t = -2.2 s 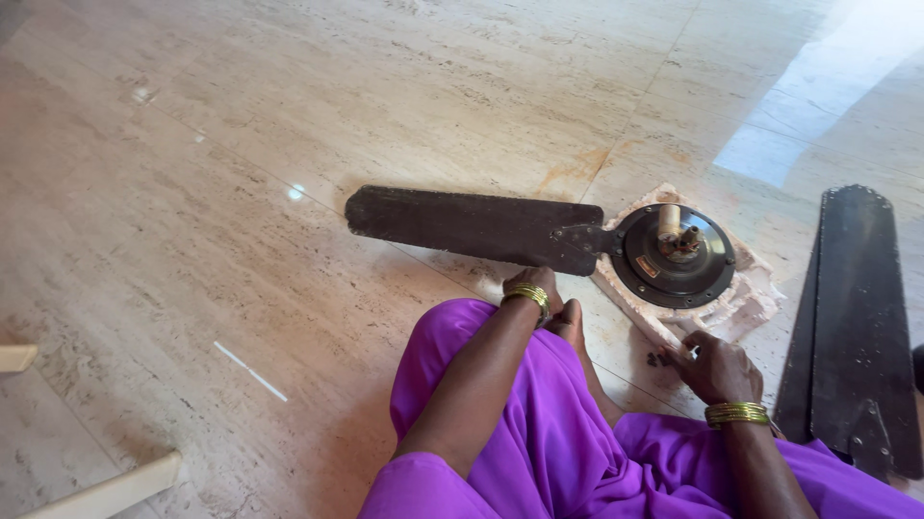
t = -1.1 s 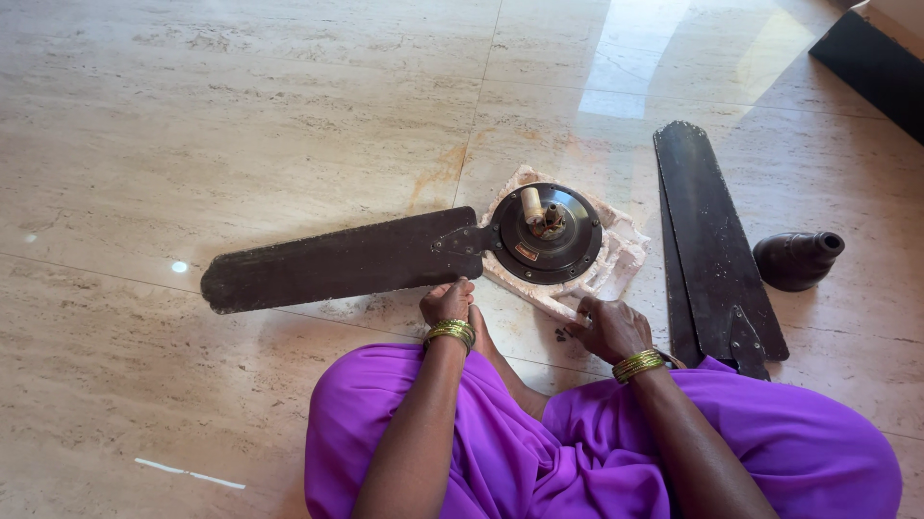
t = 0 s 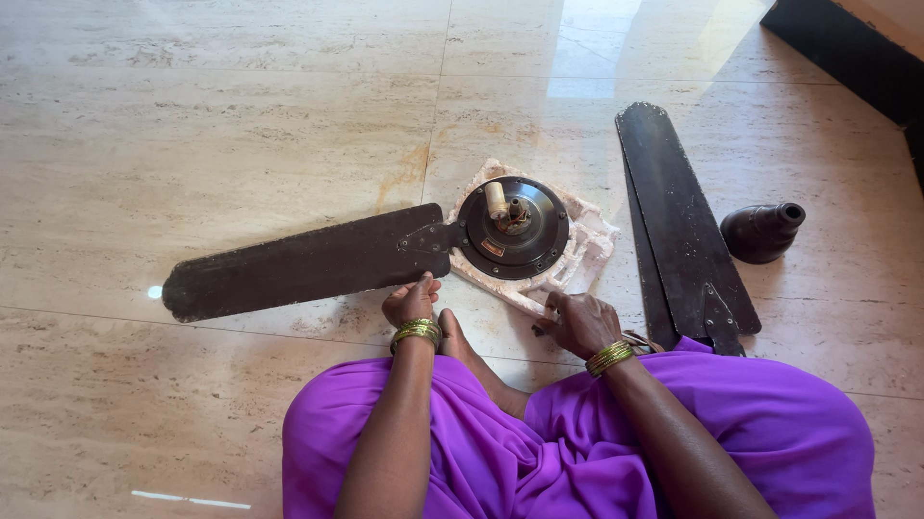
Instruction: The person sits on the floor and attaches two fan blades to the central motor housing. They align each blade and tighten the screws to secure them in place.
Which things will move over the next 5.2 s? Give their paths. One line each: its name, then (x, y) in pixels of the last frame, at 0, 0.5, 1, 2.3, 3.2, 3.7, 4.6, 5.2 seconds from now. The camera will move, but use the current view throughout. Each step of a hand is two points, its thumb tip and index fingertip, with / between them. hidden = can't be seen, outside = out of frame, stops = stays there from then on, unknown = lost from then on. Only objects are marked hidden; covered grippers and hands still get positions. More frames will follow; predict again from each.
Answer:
black fan motor with one attached blade: (511, 228) (514, 228) (517, 225) (542, 212) (531, 202) (525, 204) (530, 203) (515, 207)
white foam packing base: (549, 277) (549, 277) (554, 275) (566, 268) (544, 262) (527, 265) (532, 263) (510, 267)
left hand: (428, 273)/(430, 282) (424, 268)/(429, 280) (422, 250)/(426, 260) (540, 287)/(472, 249) (504, 272)/(456, 229) (485, 269)/(448, 211) (489, 270)/(461, 237) (458, 252)/(445, 216)
right hand: (539, 325)/(549, 310) (536, 324)/(547, 309) (523, 324)/(534, 306) (593, 248)/(635, 214) (585, 241)/(611, 232) (579, 247)/(599, 262) (585, 251)/(605, 262) (550, 287)/(571, 293)

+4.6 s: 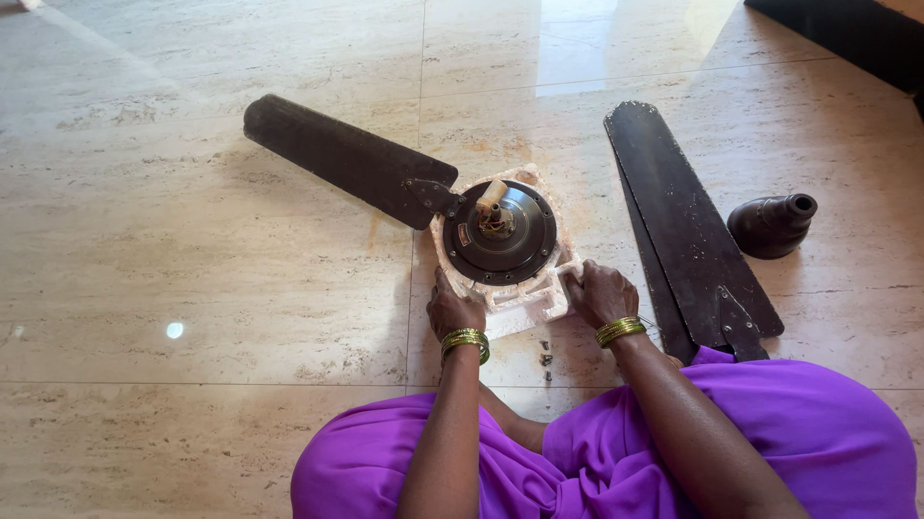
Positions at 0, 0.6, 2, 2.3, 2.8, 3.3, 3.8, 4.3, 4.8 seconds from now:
black fan motor with one attached blade: (498, 232) (482, 238) (478, 242) (477, 255) (483, 268) (486, 269) (486, 267) (492, 259) (492, 259)
white foam packing base: (508, 293) (486, 298) (474, 304) (468, 319) (459, 327) (457, 324) (458, 320) (461, 303) (461, 303)
dark fan blade with chipped edges: (690, 231) (690, 231) (690, 231) (690, 231) (690, 231) (690, 231) (690, 231) (684, 205) (676, 198)
left hand: (466, 300)/(435, 269) (434, 284)/(418, 248) (418, 278)/(416, 237) (415, 271)/(406, 257) (419, 266)/(396, 257) (414, 272)/(403, 256) (400, 288)/(388, 261) (448, 319)/(429, 295) (446, 356)/(430, 333)
right hand: (563, 273)/(585, 281) (530, 314)/(552, 318) (547, 206)/(551, 210) (556, 228)/(562, 233) (564, 253)/(573, 253) (565, 254)/(575, 255) (569, 260)/(584, 261) (684, 271)/(756, 237) (666, 301)/(745, 235)

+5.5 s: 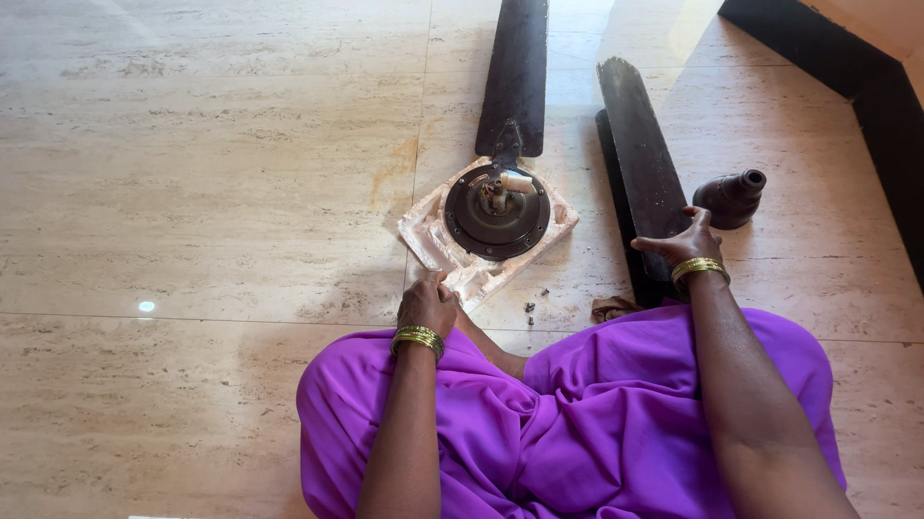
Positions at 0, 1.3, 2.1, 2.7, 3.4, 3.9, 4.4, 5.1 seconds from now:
dark fan blade with chipped edges: (645, 166) (396, 224) (235, 278) (271, 269) (280, 273) (284, 281) (267, 281) (272, 276)
left hand: (457, 294)/(443, 274) (444, 255)/(438, 274) (257, 278)/(264, 281) (315, 265)/(320, 271) (345, 288)/(326, 293) (340, 288)/(319, 298) stops
right hand: (632, 244)/(693, 207) (523, 306)/(545, 239) (578, 267)/(584, 255) (570, 274)/(573, 266) (566, 281)/(566, 274) (550, 292)/(541, 284) stops

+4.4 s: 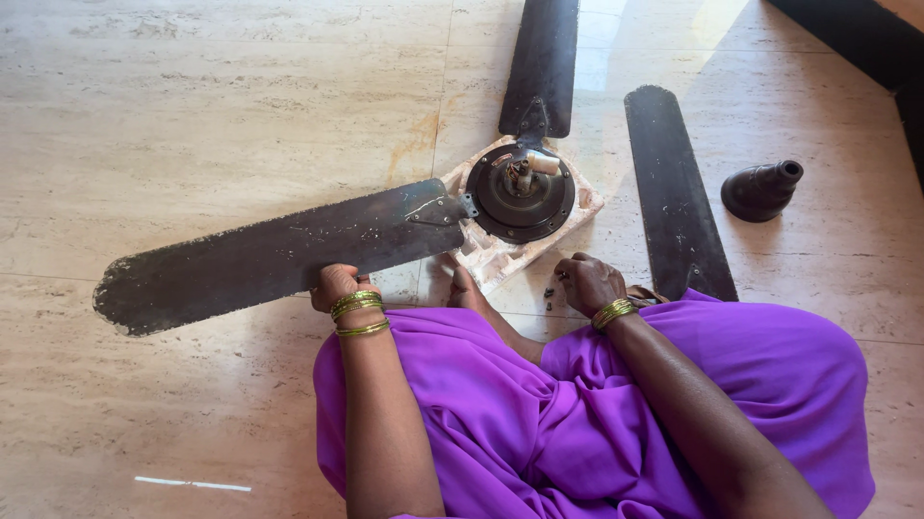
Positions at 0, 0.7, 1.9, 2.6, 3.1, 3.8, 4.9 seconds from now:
small dark screw: (562, 277) (560, 276) (560, 274) (515, 241) (471, 212) stops
left hand: (348, 267)/(329, 272) (355, 266)/(332, 271) (360, 267)/(342, 269) (363, 268)/(350, 272) (364, 264)/(353, 270) (354, 279)/(352, 277) (338, 279)/(333, 273)
right hand: (568, 281)/(558, 274) (565, 282)/(559, 273) (566, 277)/(563, 272) (521, 247)/(518, 239) (485, 214)/(481, 205) stops

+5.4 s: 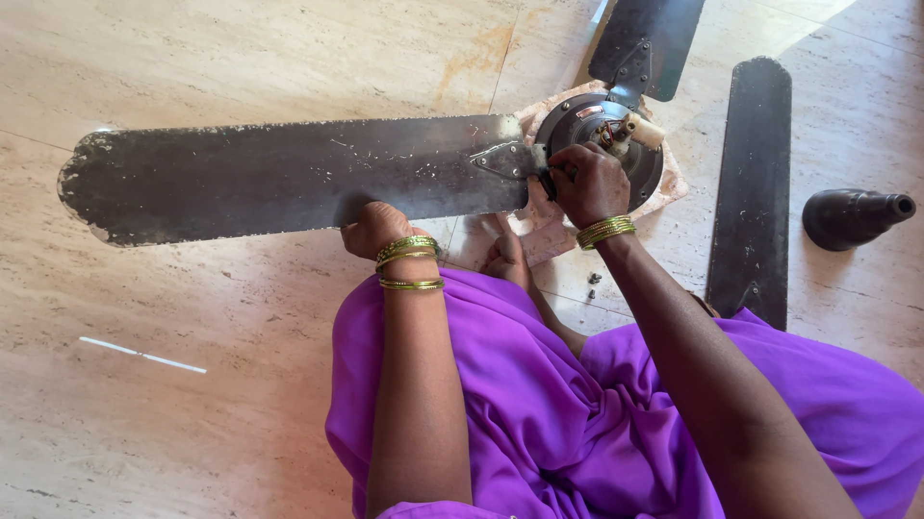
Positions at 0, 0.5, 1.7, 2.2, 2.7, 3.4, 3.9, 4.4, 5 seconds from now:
dark fan blade with chipped edges: (296, 177) (303, 181) (368, 195) (375, 195) (372, 199) (365, 200) (354, 208) (347, 209) (337, 207)
left hand: (374, 214)/(371, 206) (381, 214)/(371, 208) (409, 200)/(395, 205) (426, 204)/(365, 222) (483, 249)/(467, 126) (457, 240)/(474, 122) (455, 237)/(479, 127) (452, 219)/(483, 128) (448, 214)/(478, 131)
right hand: (554, 172)/(553, 164) (550, 168)/(552, 169) (536, 178)/(547, 165) (535, 177)/(546, 163) (539, 175)/(547, 163) (546, 175)/(551, 167) (554, 168)/(551, 165) (556, 172)/(552, 164) (560, 175)/(554, 159)

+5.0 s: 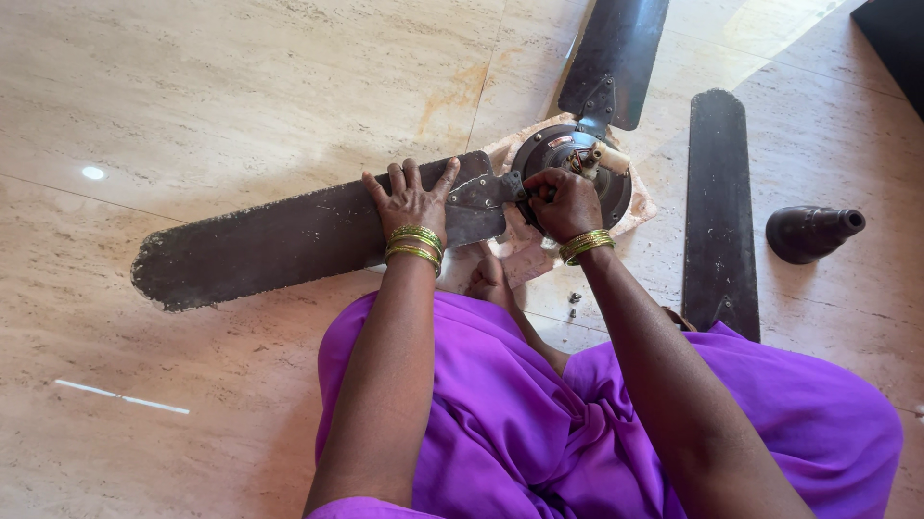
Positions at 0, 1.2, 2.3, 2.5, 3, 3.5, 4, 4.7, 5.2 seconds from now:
left hand: (429, 237)/(456, 159) (432, 231)/(460, 162) (432, 221)/(460, 162) (433, 225)/(460, 161) (433, 239)/(461, 159) (435, 226)/(462, 159) (438, 240)/(458, 161) (437, 209)/(466, 148) (434, 223)/(463, 156)

